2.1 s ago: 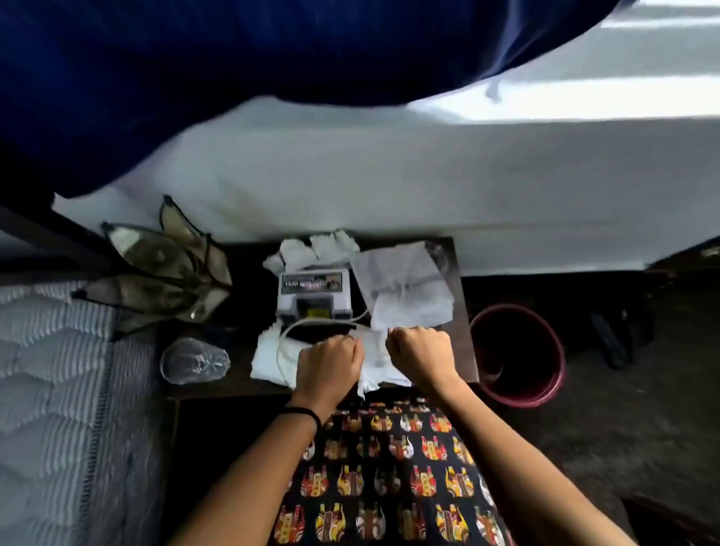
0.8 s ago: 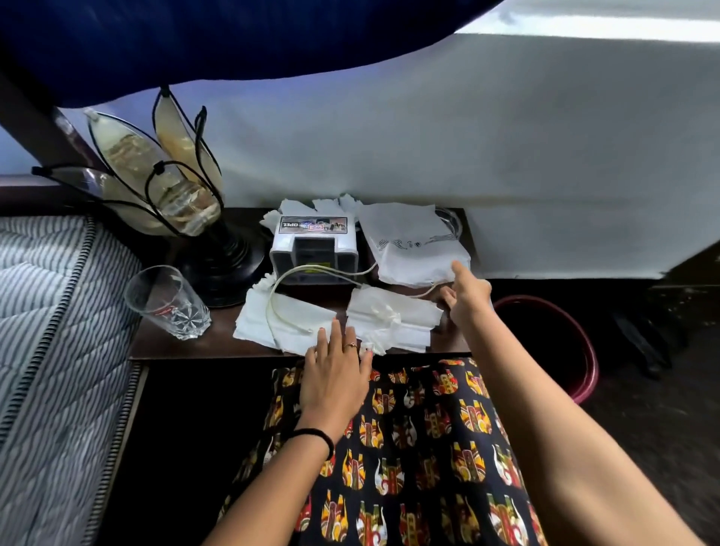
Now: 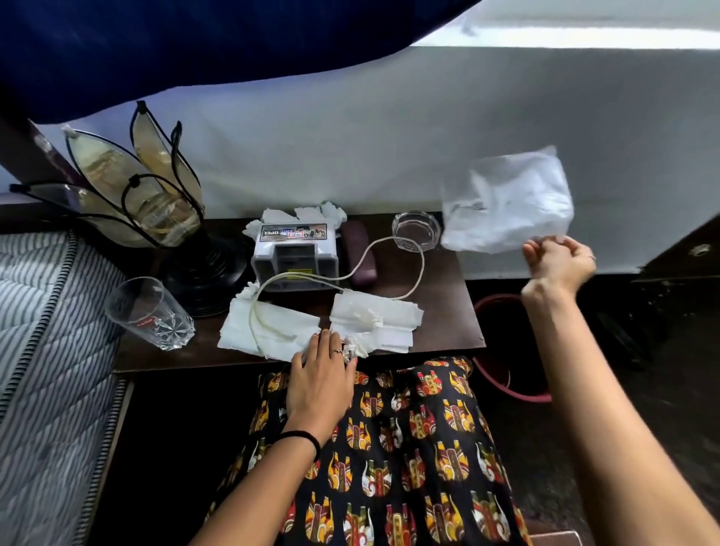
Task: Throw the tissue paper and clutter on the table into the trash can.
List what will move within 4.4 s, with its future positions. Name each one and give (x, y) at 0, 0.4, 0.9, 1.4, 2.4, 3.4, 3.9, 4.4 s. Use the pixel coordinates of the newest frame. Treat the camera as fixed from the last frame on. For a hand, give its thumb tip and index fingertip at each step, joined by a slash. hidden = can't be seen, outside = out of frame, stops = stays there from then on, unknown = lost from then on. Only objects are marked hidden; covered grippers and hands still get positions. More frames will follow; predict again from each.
translucent white plastic bag: (506, 203) (546, 314) (506, 355) (511, 349) stops
small crumpled tissue wad: (368, 319) (368, 319) (368, 319) (377, 321) (430, 292) hidden hidden hidden
small crumpled tissue ball: (358, 344) (358, 344) (358, 344) (358, 344) (358, 344) (353, 360) (422, 304) (517, 346)
left hand: (355, 355)/(334, 328) (359, 353)/(342, 327) (353, 352)/(338, 330) (345, 359)/(335, 327) (349, 364)/(331, 337) (338, 371)/(337, 347) (347, 370)/(331, 337) (346, 371)/(331, 336)
right hand: (540, 247)/(558, 237) (579, 352)/(587, 340) (545, 371)/(549, 366) (381, 331)/(374, 312) (424, 311)/(417, 298) (355, 365)/(339, 339) (427, 314)/(412, 297) (519, 340)/(525, 339)

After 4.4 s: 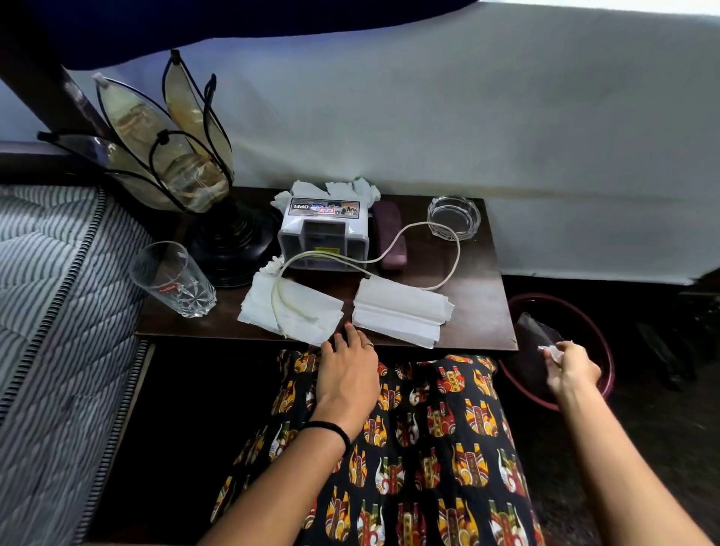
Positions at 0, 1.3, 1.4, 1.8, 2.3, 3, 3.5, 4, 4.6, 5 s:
large torn tissue: (335, 191) (335, 191) (335, 191) (333, 192) (326, 197) (441, 196) (567, 319) (551, 358) (517, 371) (517, 371)
left hand: (367, 360)/(354, 322) (356, 338)/(336, 302) (359, 333)/(338, 300) (368, 351)/(348, 326) (376, 358)/(359, 331) (370, 347)/(355, 310) (369, 351)/(353, 313) (366, 349)/(350, 314) (339, 333)/(325, 313) (307, 326)/(303, 316)
right hand: (555, 347)/(562, 346) (428, 231)/(422, 223) (419, 224)/(412, 214) (372, 204)/(361, 183) (363, 196)/(353, 190) (490, 219)/(460, 193) (614, 319)/(601, 312) (572, 336)/(573, 342) (434, 233)/(425, 229) (300, 269)/(288, 266)

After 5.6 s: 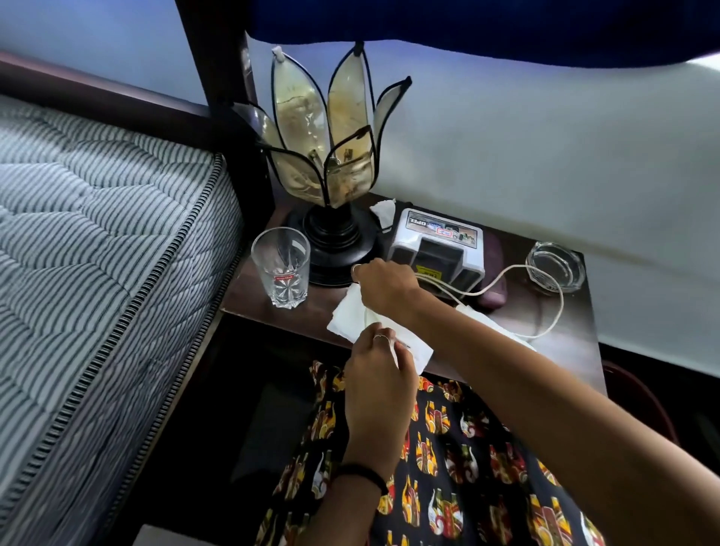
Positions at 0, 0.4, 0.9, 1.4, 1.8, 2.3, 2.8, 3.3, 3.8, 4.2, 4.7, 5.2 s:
small twisted tissue scrap: (358, 274) (357, 268) (410, 243) (609, 332) (655, 412) hidden hidden hidden hidden hidden hidden hidden
small crumpled tissue piece: (384, 213) (384, 213) (384, 213) (384, 213) (384, 213) (384, 213) (384, 213) (384, 213) (379, 211) (432, 165) (678, 344) (640, 449)
left hand: (394, 342)/(392, 327) (399, 341)/(403, 336) (408, 341)/(411, 338) (451, 353)/(451, 352) (452, 352)/(445, 348) (443, 347)/(440, 346) (428, 339)/(426, 335) (410, 330)/(417, 325) (424, 328)/(429, 331) (423, 331)/(428, 329) (434, 339)/(436, 340) (442, 348)/(439, 352)
right hand: (375, 280)/(359, 273) (374, 279)/(355, 273) (419, 244)/(403, 239) (620, 340)/(620, 332) (660, 414)/(660, 403) (674, 399)/(663, 389) (532, 257)/(520, 240) (408, 190)/(405, 183) (376, 213)/(377, 203) (427, 167)/(428, 161) (655, 341)/(664, 337) (624, 451)/(629, 453)

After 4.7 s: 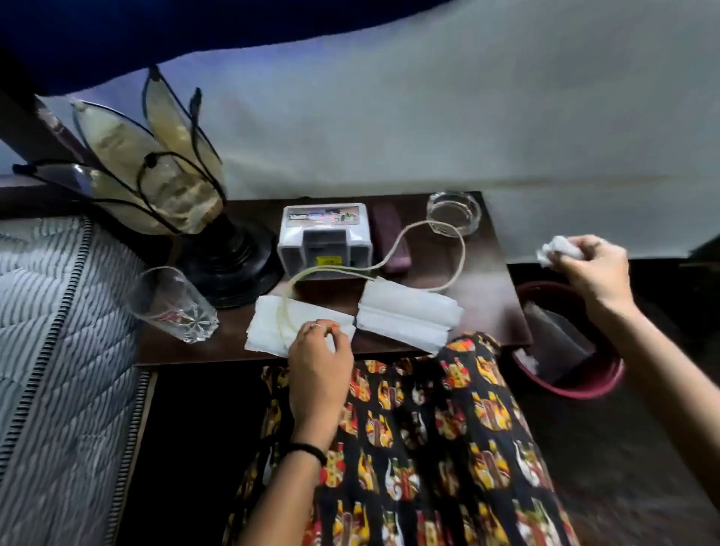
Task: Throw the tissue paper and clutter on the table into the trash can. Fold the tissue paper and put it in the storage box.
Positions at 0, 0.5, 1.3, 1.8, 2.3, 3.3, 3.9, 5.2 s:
small crumpled tissue piece: (559, 251) (578, 353) hidden hidden hidden hidden hidden hidden
grey and white storage box: (325, 239) (325, 239) (325, 239) (325, 239) (322, 230) (334, 219) (332, 209) (346, 200)
right hand: (543, 255)/(549, 248) (566, 360)/(572, 359) (539, 280)/(541, 274) (364, 247)/(365, 211) (351, 237)/(338, 197) (342, 192)/(353, 188) (328, 226)/(336, 194) (383, 225)/(383, 206)

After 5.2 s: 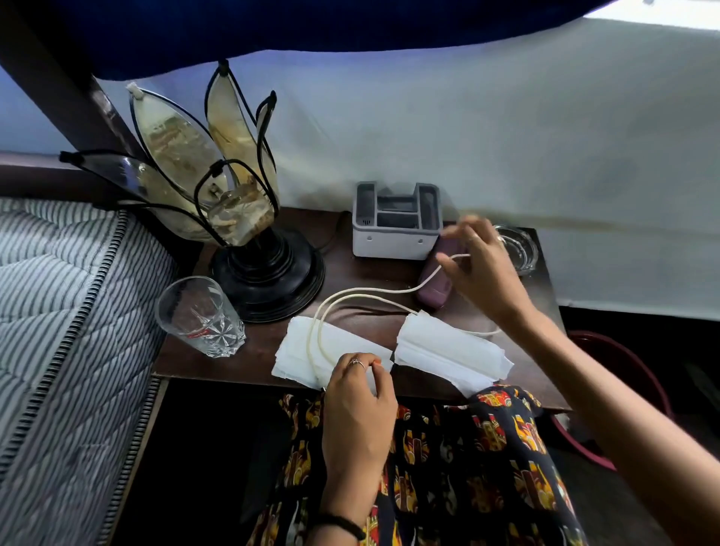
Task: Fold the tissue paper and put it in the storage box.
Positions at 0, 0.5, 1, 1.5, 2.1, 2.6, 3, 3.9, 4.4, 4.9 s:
creased white tissue sheet: (452, 352) (452, 352) (442, 354) (484, 418) (506, 514) (535, 511) (524, 470) (465, 172) (435, 188) (434, 190)
left hand: (375, 358)/(382, 356) (380, 361)/(385, 360) (370, 375)/(377, 378) (397, 401)/(394, 386) (441, 510)/(467, 519) outside/(496, 509) (495, 532)/(485, 468) (373, 383)/(371, 354) (378, 390)/(374, 361) (359, 392)/(333, 359)
right hand: (438, 258)/(440, 237) (486, 352)/(509, 348) (470, 362)/(474, 357) (509, 428)/(518, 383) (560, 518)/(573, 514) (660, 481)/(610, 437) (513, 490)/(493, 457) (460, 191)/(459, 187) (435, 194)/(450, 194) (367, 353)/(379, 345)

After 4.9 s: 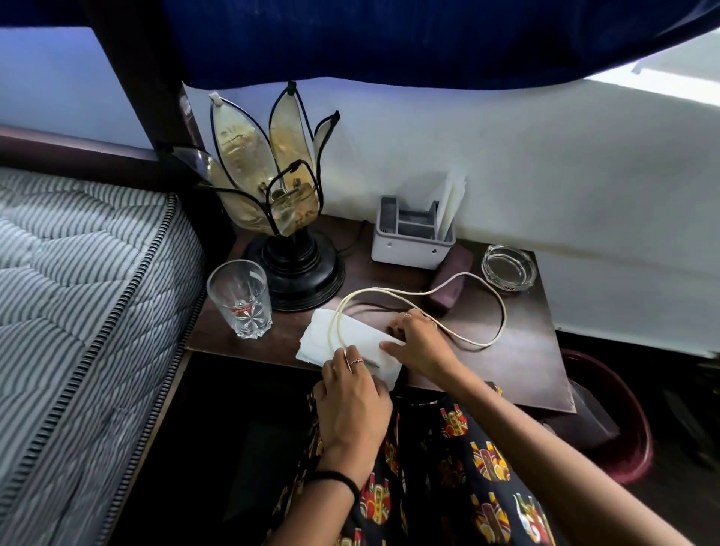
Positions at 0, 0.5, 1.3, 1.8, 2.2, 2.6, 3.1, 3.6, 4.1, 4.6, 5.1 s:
flat white tissue sheet: (349, 347) (347, 345) (445, 366) (476, 406) (510, 443) (499, 453) (498, 452) (496, 456) (513, 450) (490, 412) (450, 254)
left hand: (376, 376)/(353, 346) (379, 374)/(345, 336) (390, 334)/(389, 331) (427, 384)/(419, 364) (457, 402)/(444, 381) (455, 422)/(426, 373) (446, 441)/(440, 408) (424, 429)/(436, 419) (460, 436)/(453, 430) (442, 419)/(433, 383) (381, 318)/(374, 309)
right hand: (382, 345)/(392, 339) (376, 352)/(389, 351) (469, 372)/(470, 339) (522, 415)/(493, 374) (553, 428)/(535, 393) (550, 454)/(528, 397) (539, 456)/(520, 413) (547, 450)/(558, 460) (571, 428)/(565, 405) (493, 406)/(485, 397) (452, 256)/(453, 252)

